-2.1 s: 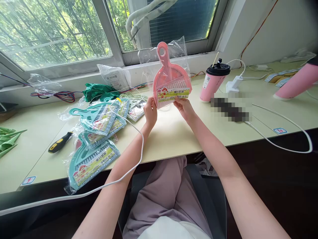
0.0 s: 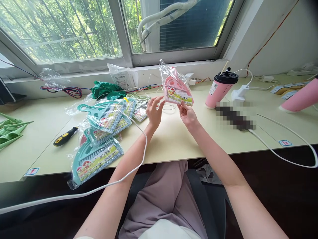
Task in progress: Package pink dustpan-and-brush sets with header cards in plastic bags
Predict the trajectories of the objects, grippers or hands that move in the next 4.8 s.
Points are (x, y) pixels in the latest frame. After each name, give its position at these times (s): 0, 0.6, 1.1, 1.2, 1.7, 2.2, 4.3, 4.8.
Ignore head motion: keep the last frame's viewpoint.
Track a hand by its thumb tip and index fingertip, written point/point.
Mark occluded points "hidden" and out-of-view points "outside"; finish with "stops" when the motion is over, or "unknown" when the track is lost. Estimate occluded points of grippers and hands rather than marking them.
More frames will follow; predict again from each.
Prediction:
pink dustpan-and-brush set in clear bag: (177, 89) (175, 90) (175, 91) (175, 91) (175, 92) (176, 92) (149, 122) (149, 121)
left hand: (164, 101)/(164, 97) (161, 99)/(161, 97) (160, 100)/(160, 98) (162, 101)/(161, 98) (162, 100)/(159, 100) (161, 102)/(161, 106) unknown
right hand: (181, 101)/(182, 100) (178, 102)/(181, 101) (179, 102)/(181, 100) (180, 102)/(181, 100) (178, 101)/(181, 100) (178, 101)/(181, 101) (162, 124)/(159, 122) (162, 125)/(160, 124)

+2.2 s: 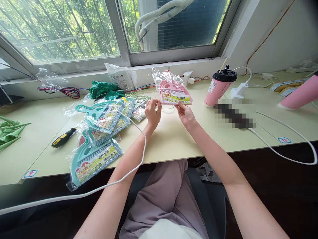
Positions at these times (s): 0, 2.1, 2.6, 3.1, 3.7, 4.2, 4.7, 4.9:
pink dustpan-and-brush set in clear bag: (174, 91) (148, 121) (148, 121) (161, 98) (169, 95) (171, 96) (171, 101) (171, 100)
right hand: (177, 100)/(180, 100) (161, 124)/(158, 122) (161, 124)/(159, 124) (169, 108)/(169, 107) (173, 104)/(173, 104) (181, 102)/(180, 103) (183, 103)/(183, 95) (185, 102)/(183, 99)

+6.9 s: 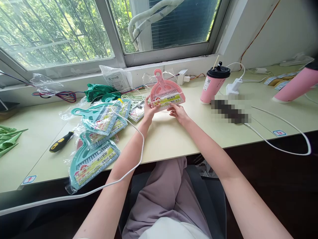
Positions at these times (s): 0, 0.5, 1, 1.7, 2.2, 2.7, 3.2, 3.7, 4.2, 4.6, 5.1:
pink dustpan-and-brush set in clear bag: (166, 92) (169, 92) (174, 91) (178, 89) (180, 88) (179, 87) (153, 105) (146, 120) (160, 97) (165, 95) (167, 95)
left hand: (162, 105)/(152, 94) (161, 100)/(160, 98) (163, 100)/(164, 101) (164, 103)/(165, 107) (168, 105)/(168, 111) (162, 103)/(169, 113) (161, 105)/(169, 105) unknown
right hand: (169, 103)/(170, 106) (171, 99)/(176, 105) (175, 98)/(179, 104) (178, 97)/(181, 103) (181, 96)/(185, 102) (180, 96)/(185, 101) (163, 108)/(169, 112) (159, 120)/(165, 123) (166, 103)/(170, 108) (168, 101)/(173, 107) (172, 102)/(174, 106)

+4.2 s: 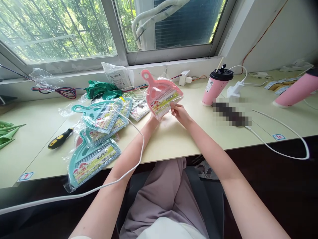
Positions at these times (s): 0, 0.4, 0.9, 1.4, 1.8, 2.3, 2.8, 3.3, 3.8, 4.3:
pink dustpan-and-brush set in clear bag: (162, 96) (167, 95) (169, 95) (169, 95) (168, 96) (168, 96) (163, 96) (160, 98) (162, 98) (170, 98)
left hand: (155, 99)/(163, 97) (161, 99)/(160, 98) (164, 103)/(162, 101) (166, 104)/(162, 102) (164, 104)/(161, 102) (164, 104)/(161, 102) (158, 103)/(156, 101) (153, 104)/(152, 103) (158, 107)/(155, 105) (167, 107)/(164, 103)
right hand: (169, 103)/(172, 108) (170, 101)/(175, 107) (174, 102)/(176, 107) (174, 101)/(177, 106) (173, 101)/(177, 106) (174, 103)/(176, 106) (179, 98)/(176, 103) (178, 102)/(176, 96) (178, 98)/(179, 99) (187, 94)/(185, 96)

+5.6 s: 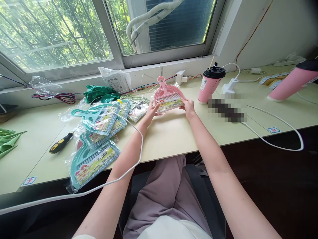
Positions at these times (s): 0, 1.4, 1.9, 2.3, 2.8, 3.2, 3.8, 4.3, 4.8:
pink dustpan-and-brush set in clear bag: (168, 97) (162, 93) (159, 93) (159, 94) (159, 94) (163, 92) (165, 91) (164, 94) (163, 97)
left hand: (163, 105)/(158, 99) (147, 100)/(151, 101) (142, 100)/(148, 105) (141, 100)/(147, 107) unknown
right hand: (180, 99)/(180, 100) (175, 96)/(172, 99) (176, 94)/(169, 98) (184, 92)/(171, 93) (167, 101)/(171, 95) (167, 100)/(175, 94) (165, 102)/(178, 91) (170, 99)/(177, 93) (181, 92)/(175, 96)

